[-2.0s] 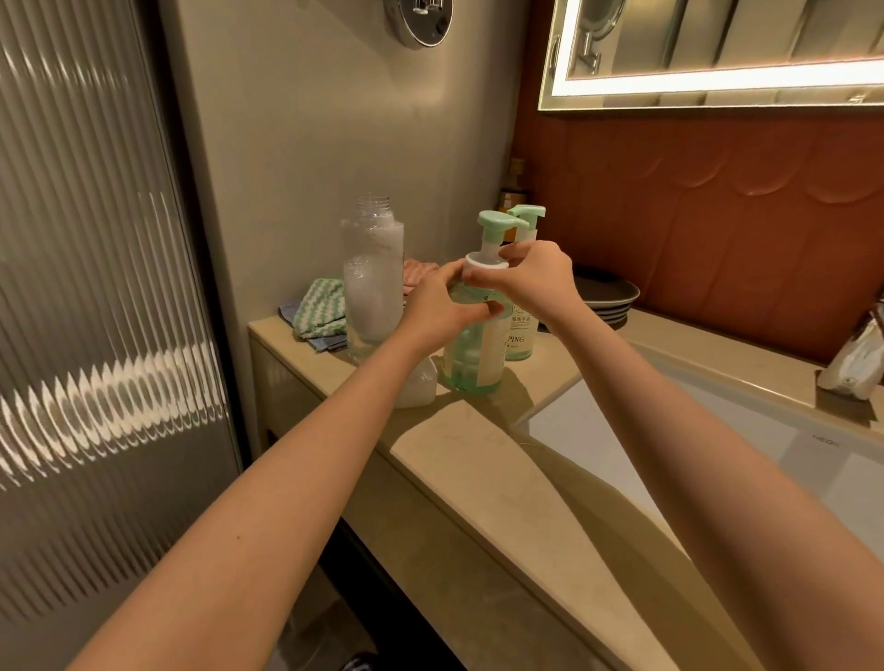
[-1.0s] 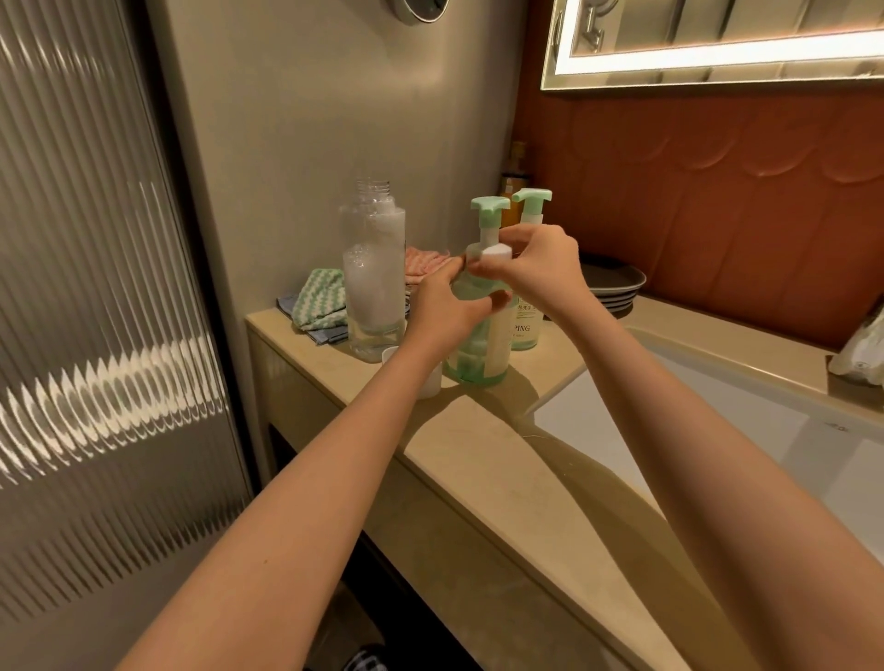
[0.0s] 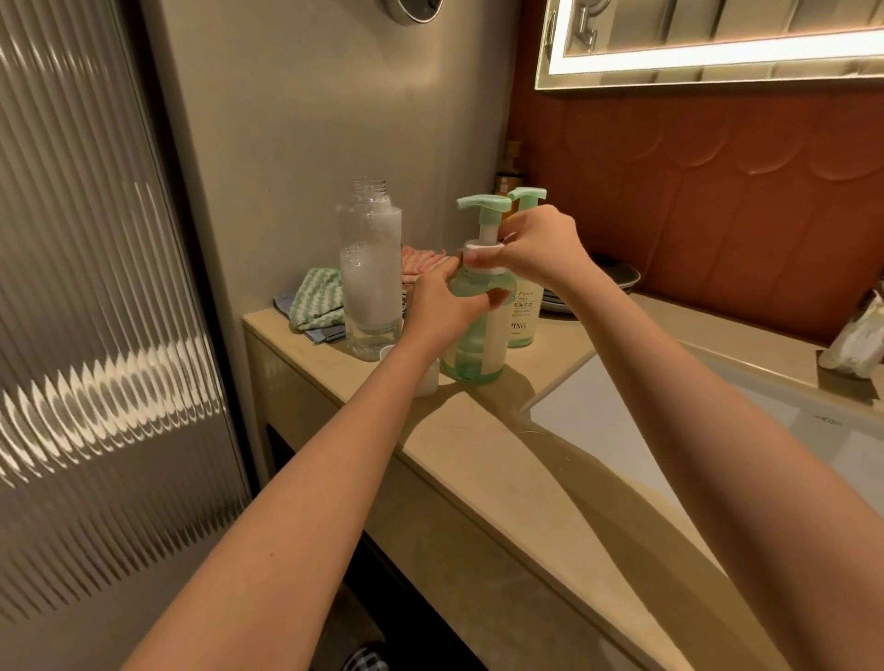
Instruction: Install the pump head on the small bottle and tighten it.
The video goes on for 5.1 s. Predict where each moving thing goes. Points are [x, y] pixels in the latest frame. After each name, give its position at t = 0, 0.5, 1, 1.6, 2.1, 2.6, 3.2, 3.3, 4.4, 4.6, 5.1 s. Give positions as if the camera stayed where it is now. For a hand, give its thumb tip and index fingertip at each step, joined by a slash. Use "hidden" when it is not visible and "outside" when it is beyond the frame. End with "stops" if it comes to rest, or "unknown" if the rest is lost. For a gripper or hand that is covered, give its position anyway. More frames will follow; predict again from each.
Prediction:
right hand: [460, 246]/[486, 248] [456, 252]/[493, 221] [469, 250]/[492, 216] [463, 252]/[492, 224] [476, 245]/[477, 231] [466, 249]/[488, 233] [474, 250]/[484, 223] [466, 250]/[496, 220] [470, 265]/[493, 224] [463, 256]/[499, 221] [470, 264]/[500, 227]

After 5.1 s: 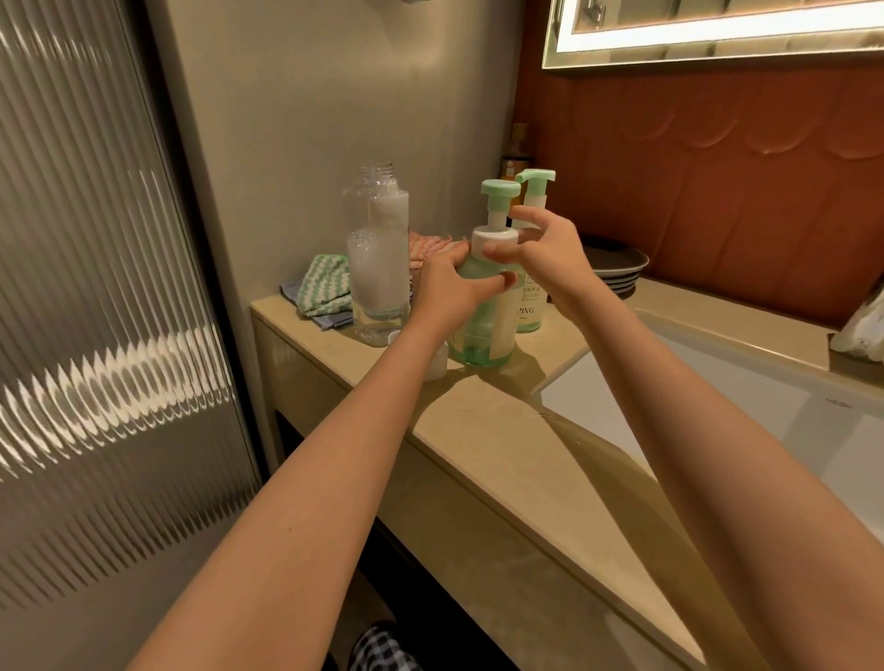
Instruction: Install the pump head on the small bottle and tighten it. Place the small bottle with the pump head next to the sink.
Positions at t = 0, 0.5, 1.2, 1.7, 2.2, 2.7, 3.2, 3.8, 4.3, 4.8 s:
green soap bottle: [486, 311] [486, 310] [490, 310] [609, 275] [711, 274] [700, 280] stops
green and white pump head: [497, 214] [496, 214] [498, 215] [651, 168] [760, 193] [727, 207] stops
green soap bottle: [530, 295] [530, 295] [530, 295] [530, 295] [530, 295] [530, 295] [530, 295] [530, 295] [514, 292] [502, 300]
green and white pump head: [535, 198] [535, 198] [535, 198] [535, 198] [535, 198] [535, 198] [535, 198] [535, 198] [528, 206] [517, 208]
left hand: [514, 268]/[493, 239] [511, 267]/[491, 243] [532, 280]/[460, 226] [648, 257]/[575, 186] [722, 254]/[688, 260] [699, 273]/[688, 270] [667, 268]/[671, 253] [521, 254]/[504, 268] [544, 269]/[509, 236] [538, 276]/[494, 245]
right hand: [478, 248]/[508, 210] [475, 244]/[529, 202] [503, 237]/[501, 239] [625, 291]/[601, 241] [705, 261]/[747, 256] [687, 274]/[730, 261] [714, 274]/[733, 257] [571, 216]/[578, 210] [503, 217]/[541, 226] [494, 236]/[506, 231]

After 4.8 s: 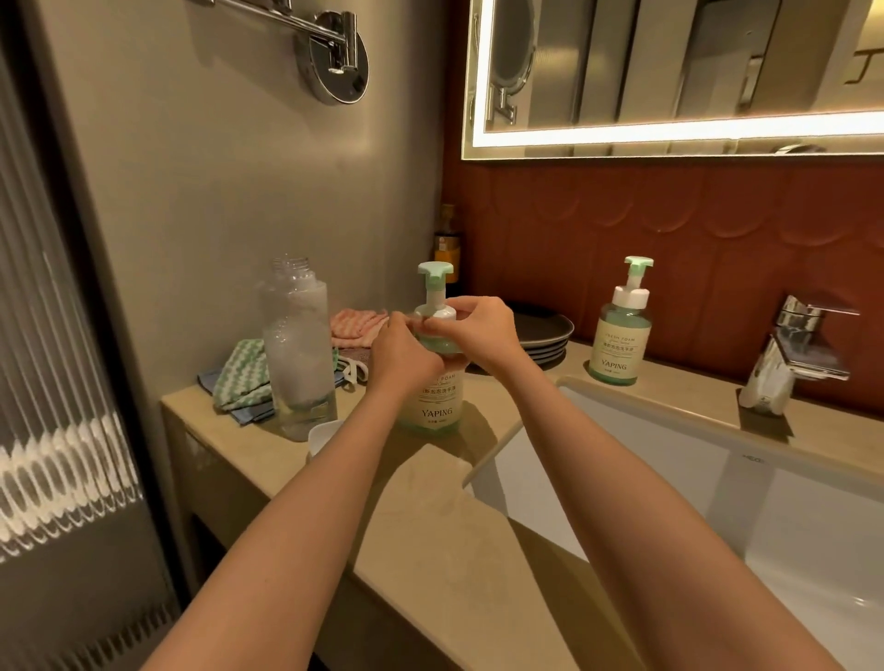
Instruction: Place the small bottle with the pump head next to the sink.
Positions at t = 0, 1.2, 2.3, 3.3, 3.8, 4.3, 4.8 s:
green and white pump head: [435, 295] [432, 296] [435, 301] [435, 297] [436, 297] [437, 298] [442, 240]
left hand: [463, 357]/[420, 327] [466, 360]/[415, 325] [450, 367]/[407, 325] [452, 362]/[415, 331] [453, 362]/[415, 329] [444, 359]/[408, 325] [470, 360]/[414, 330]
right hand: [415, 322]/[428, 315] [408, 323]/[447, 301] [403, 327]/[443, 311] [415, 330]/[437, 303] [415, 322]/[442, 299] [405, 323]/[451, 308] [416, 268]/[456, 250]

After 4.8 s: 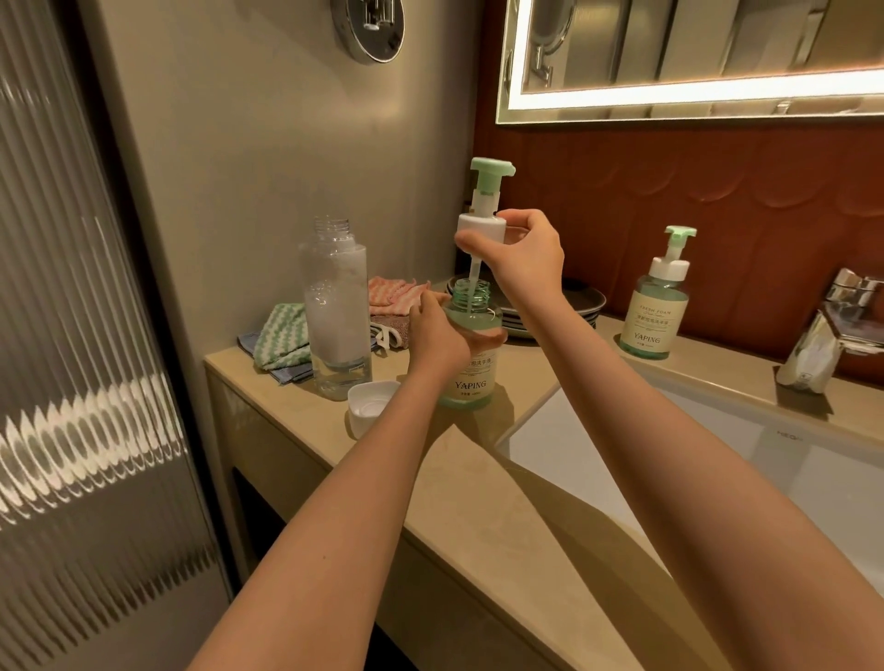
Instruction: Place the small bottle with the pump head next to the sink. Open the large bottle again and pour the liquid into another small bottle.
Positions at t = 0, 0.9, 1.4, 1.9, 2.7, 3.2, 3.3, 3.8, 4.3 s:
green and white pump head: [485, 202] [571, 210] [526, 341] [518, 354] [504, 374] stops
large clear plastic bottle: [337, 309] [337, 309] [337, 309] [337, 309] [337, 309] [339, 310] [338, 312] [344, 246] [517, 220]
left hand: [505, 327]/[448, 296] [506, 327]/[445, 293] [503, 329]/[444, 294] [506, 328]/[444, 294] [438, 252]/[420, 242] [380, 286]/[300, 251] [376, 291]/[310, 269] [371, 215]/[318, 197] [464, 312]/[426, 274]
right hand: [457, 231]/[496, 214] [533, 239]/[571, 218] [512, 366]/[536, 344] [503, 373]/[524, 341] [490, 298]/[484, 234] [391, 286]/[390, 240] [380, 287]/[383, 250] [319, 302]/[361, 234] [466, 234]/[498, 182]

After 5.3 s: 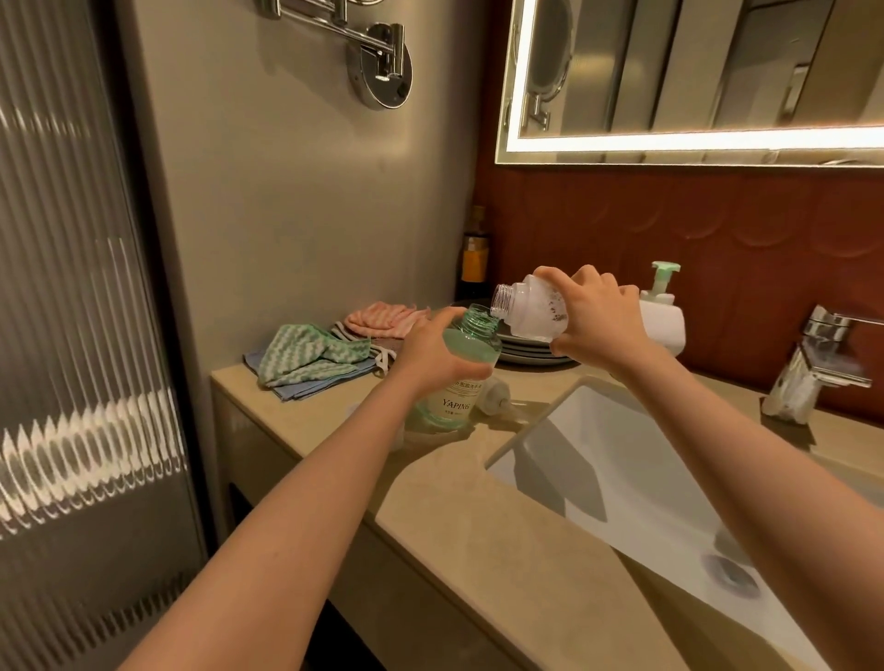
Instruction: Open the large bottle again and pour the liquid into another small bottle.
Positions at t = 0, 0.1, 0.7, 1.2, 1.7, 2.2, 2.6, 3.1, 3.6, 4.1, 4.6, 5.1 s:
green soap bottle: [459, 374] [458, 372] [455, 374] [451, 374] [449, 373] [446, 373] [446, 372] stops
large clear plastic bottle: [590, 317] [589, 315] [585, 301] [578, 293] [574, 291] [570, 291] [569, 289] [562, 282] [556, 280] [552, 279] [549, 272] [545, 263]
left hand: [491, 366]/[464, 304] [491, 366]/[464, 304] [487, 362]/[455, 301] [484, 360]/[451, 301] [481, 360]/[447, 302] [477, 359]/[443, 302] [477, 359]/[442, 302] [475, 359]/[436, 303] [471, 358]/[434, 304] [470, 359]/[434, 306] stops
right hand: [551, 332]/[536, 262] [553, 330]/[535, 260] [551, 314]/[524, 252] [543, 309]/[515, 248] [538, 310]/[510, 250] [534, 309]/[505, 249] [533, 307]/[503, 247] [523, 303]/[495, 244] [520, 301]/[490, 242] [516, 299]/[486, 241] [516, 292]/[478, 237] [509, 289]/[468, 237]

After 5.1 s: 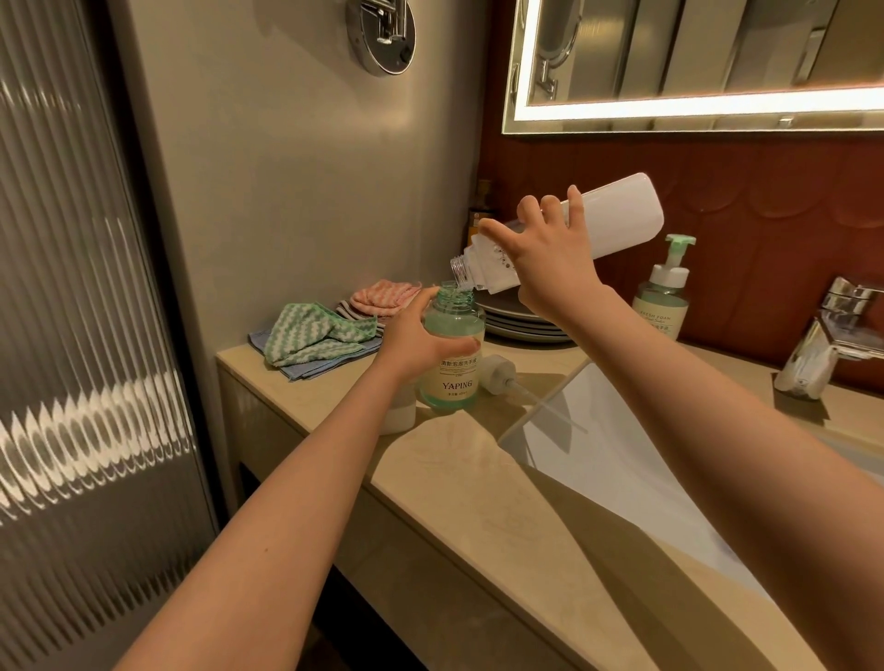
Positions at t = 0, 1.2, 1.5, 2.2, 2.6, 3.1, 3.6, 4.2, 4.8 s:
large clear plastic bottle: [559, 235] [545, 206] [538, 199] [537, 195] [539, 201] [558, 237] [560, 268] [525, 227] [368, 254]
left hand: [478, 338]/[437, 283] [478, 338]/[442, 286] [479, 338]/[438, 283] [479, 338]/[436, 283] [478, 339]/[437, 282] [481, 341]/[447, 290] [481, 341]/[440, 290] [454, 241]/[450, 221] [377, 273]/[346, 226]
right hand: [521, 263]/[480, 209] [497, 256]/[458, 211] [496, 253]/[453, 211] [511, 279]/[468, 232] [507, 275]/[469, 230] [517, 268]/[483, 213] [517, 283]/[500, 221] [480, 206]/[511, 176] [338, 246]/[358, 235]

